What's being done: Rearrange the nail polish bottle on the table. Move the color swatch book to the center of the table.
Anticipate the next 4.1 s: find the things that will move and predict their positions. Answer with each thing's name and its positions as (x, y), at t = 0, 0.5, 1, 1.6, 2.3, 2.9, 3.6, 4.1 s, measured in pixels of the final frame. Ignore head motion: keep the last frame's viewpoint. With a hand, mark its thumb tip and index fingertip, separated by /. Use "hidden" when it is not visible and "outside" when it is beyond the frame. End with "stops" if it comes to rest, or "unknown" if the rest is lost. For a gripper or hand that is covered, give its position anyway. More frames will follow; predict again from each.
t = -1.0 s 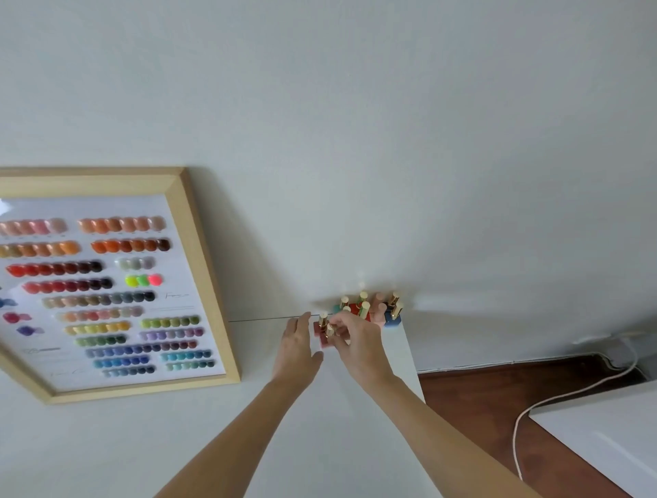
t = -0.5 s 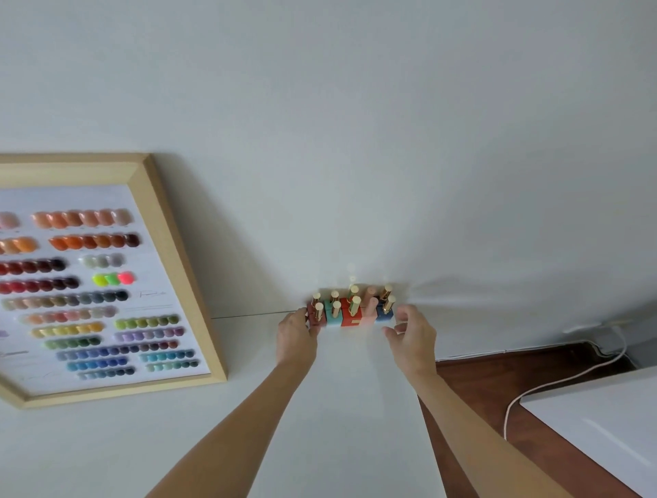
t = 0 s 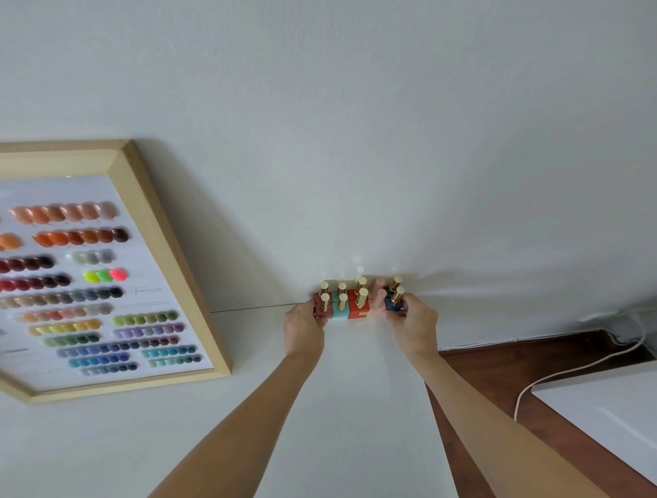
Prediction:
left hand: (316, 316)/(322, 315) (319, 344)/(302, 314) (198, 433)/(185, 386) outside unknown
right hand: (388, 312)/(391, 304) (391, 335)/(404, 327) (300, 405)/(310, 367) outside outside outside outside outside

